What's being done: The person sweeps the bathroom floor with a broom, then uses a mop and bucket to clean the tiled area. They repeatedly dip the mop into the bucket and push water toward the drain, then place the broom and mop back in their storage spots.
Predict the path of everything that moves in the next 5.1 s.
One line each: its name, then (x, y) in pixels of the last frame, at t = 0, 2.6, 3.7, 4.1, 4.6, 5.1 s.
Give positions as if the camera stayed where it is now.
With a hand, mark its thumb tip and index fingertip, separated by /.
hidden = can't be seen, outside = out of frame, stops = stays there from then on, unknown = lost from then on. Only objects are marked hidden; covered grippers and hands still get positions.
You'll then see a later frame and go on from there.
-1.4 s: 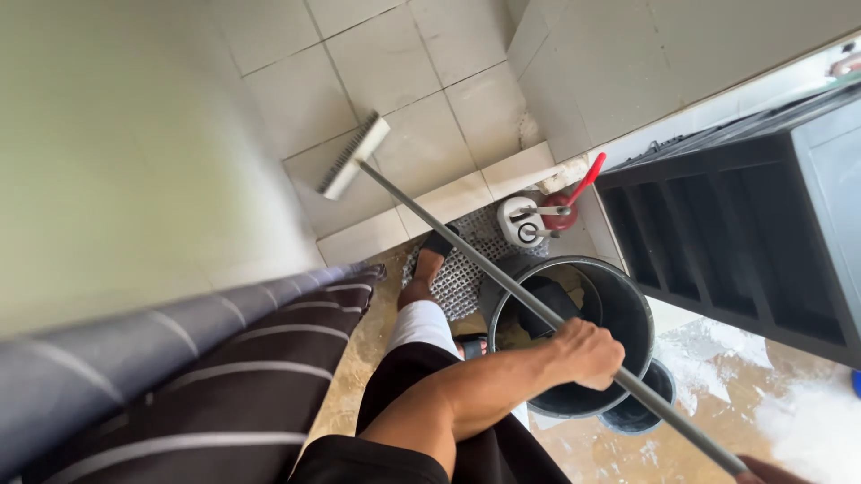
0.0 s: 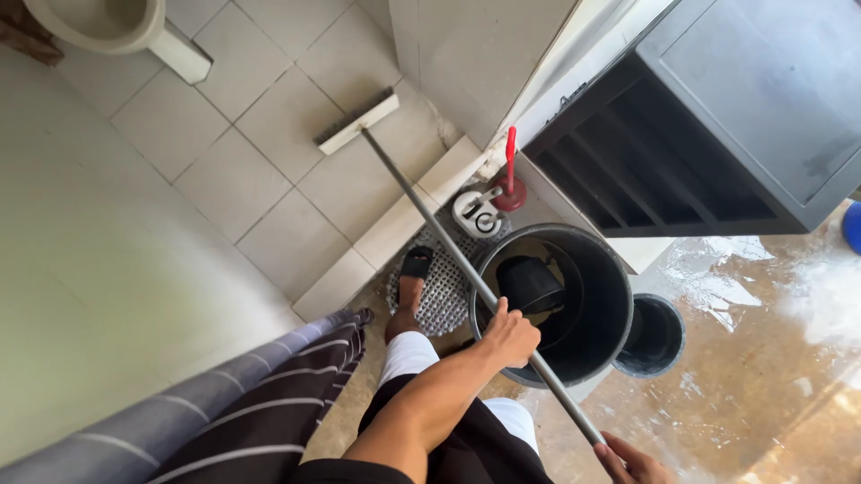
long-handled scrub broom with white head: (448, 243) (388, 219) (359, 196) (413, 214) (316, 128) (336, 127)
left hand: (515, 351)/(518, 345) (471, 325)/(475, 320) (452, 257)/(452, 261) (511, 304)/(513, 306) (372, 204)/(376, 195) (392, 211)/(390, 205)
right hand: (594, 440)/(598, 430) (554, 400)/(555, 388) (521, 315)/(528, 310) (617, 369)/(618, 362) (422, 254)/(424, 245) (420, 257)/(419, 283)

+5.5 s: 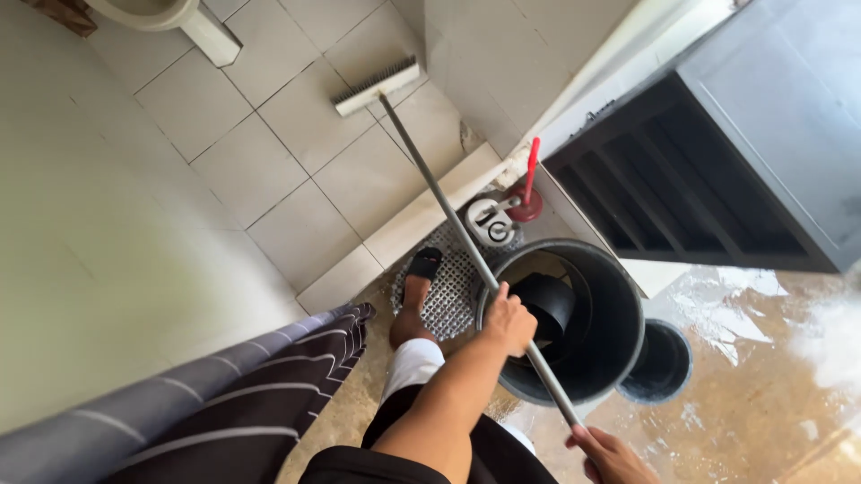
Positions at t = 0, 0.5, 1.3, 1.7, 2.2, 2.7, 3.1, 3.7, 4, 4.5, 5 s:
long-handled scrub broom with white head: (459, 227) (464, 249) (291, 164) (413, 182) (477, 186) (366, 149) (430, 151) (552, 200) (455, 150) (400, 134) (522, 198)
left hand: (515, 345)/(518, 330) (560, 397)/(562, 394) (358, 205)/(357, 189) (483, 219)/(484, 220) (554, 224)/(553, 225) (413, 196)/(406, 186) (481, 195)/(476, 196) (633, 243)/(627, 247) (507, 197)/(502, 198) (441, 189)/(439, 182) (596, 255)/(592, 256)
right hand: (576, 424)/(572, 446) (601, 435)/(602, 440) (408, 223)/(430, 240) (603, 292)/(593, 276) (692, 274)/(706, 282) (472, 195)/(480, 200) (541, 189)/(559, 208) (722, 273)/(741, 285) (569, 202)/(588, 223) (506, 173)/(519, 195) (700, 292)/(710, 307)

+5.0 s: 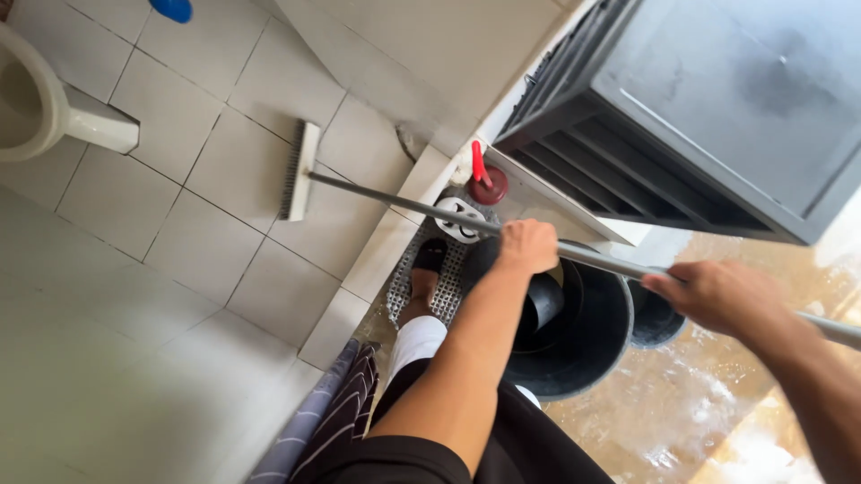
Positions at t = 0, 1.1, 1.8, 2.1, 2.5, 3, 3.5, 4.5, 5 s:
long-handled scrub broom with white head: (449, 216) (286, 184) (424, 272) (456, 292) (316, 211) (309, 187) (389, 264) (420, 282) (400, 288)
left hand: (543, 250)/(541, 249) (342, 230)/(340, 219) (508, 344)/(508, 336) (557, 386)/(551, 377) (396, 267)/(399, 264) (383, 257)/(384, 244) (461, 358)/(463, 347) (491, 375)/(494, 370) (490, 386)/(493, 379)
right hand: (647, 281)/(667, 284) (381, 268)/(390, 283) (578, 411)/(581, 410) (648, 455)/(647, 447) (440, 314)/(450, 319) (416, 291)/(424, 310) (510, 407)/(515, 429) (541, 428)/(544, 450) (550, 427)/(556, 440)

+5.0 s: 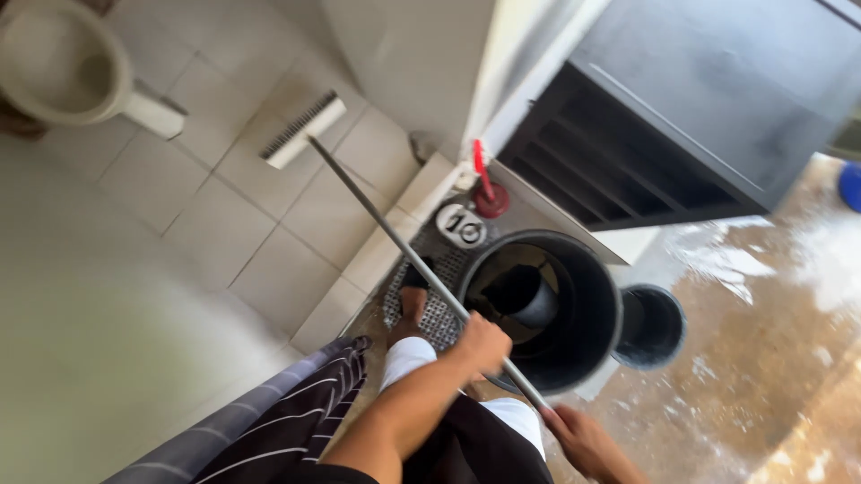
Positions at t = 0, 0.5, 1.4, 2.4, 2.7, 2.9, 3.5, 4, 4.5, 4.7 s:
long-handled scrub broom with white head: (413, 257) (268, 221) (431, 173) (459, 187) (490, 205) (427, 201) (316, 199) (457, 209) (366, 171) (343, 157)
left hand: (489, 365)/(492, 359) (347, 262)/(341, 251) (526, 189)/(527, 196) (521, 225)/(514, 220) (562, 241)/(555, 239) (494, 238)/(490, 235) (373, 237)/(368, 238) (559, 249)/(558, 256) (437, 220)/(438, 221) (410, 227)/(407, 215)
right hand: (546, 409)/(552, 428) (376, 264)/(396, 278) (653, 209)/(678, 215) (636, 223)/(662, 239) (704, 270)/(726, 278) (606, 248)/(625, 249) (427, 233)/(455, 252) (688, 306)/(716, 329) (508, 261)/(525, 275) (448, 253)/(458, 264)

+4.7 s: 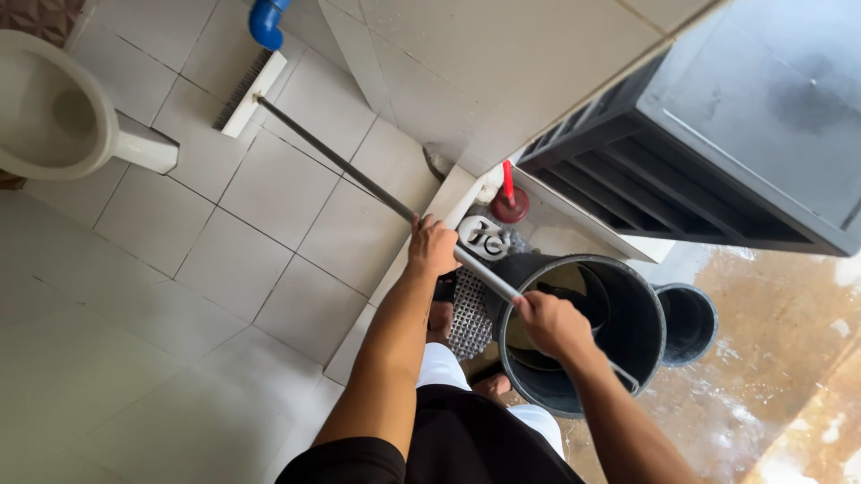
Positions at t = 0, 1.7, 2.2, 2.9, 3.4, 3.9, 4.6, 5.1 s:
long-handled scrub broom with white head: (383, 196) (366, 279) (474, 247) (312, 253) (484, 239) (418, 270) (399, 269) (455, 266)
left hand: (460, 260)/(455, 246) (451, 283)/(441, 279) (616, 257)/(626, 261) (386, 270)/(389, 269) (580, 295)/(582, 296) (510, 316)/(514, 313) (487, 288)/(492, 292) (585, 295)/(589, 300)
right hand: (516, 297)/(523, 301) (631, 259)/(633, 244) unknown

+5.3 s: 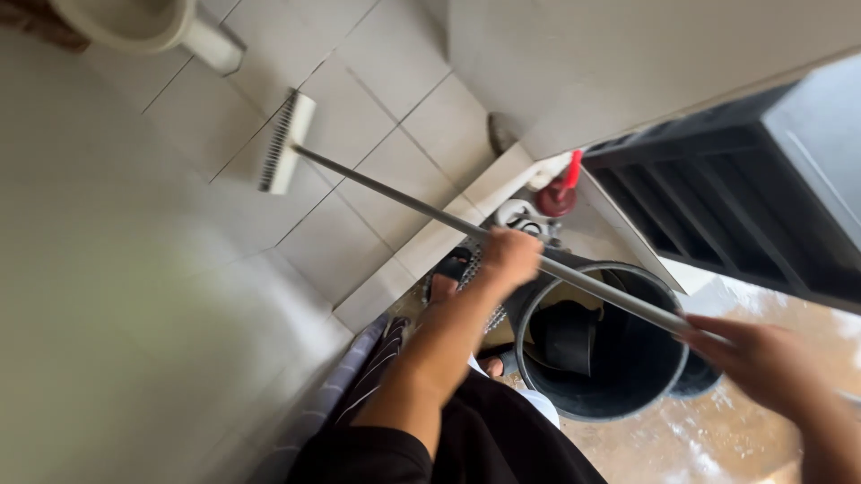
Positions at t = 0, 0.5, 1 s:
long-handled scrub broom with white head: (437, 214) (443, 231) (449, 243)
left hand: (530, 256)/(530, 258) (547, 258)/(548, 261) (568, 257)/(568, 267)

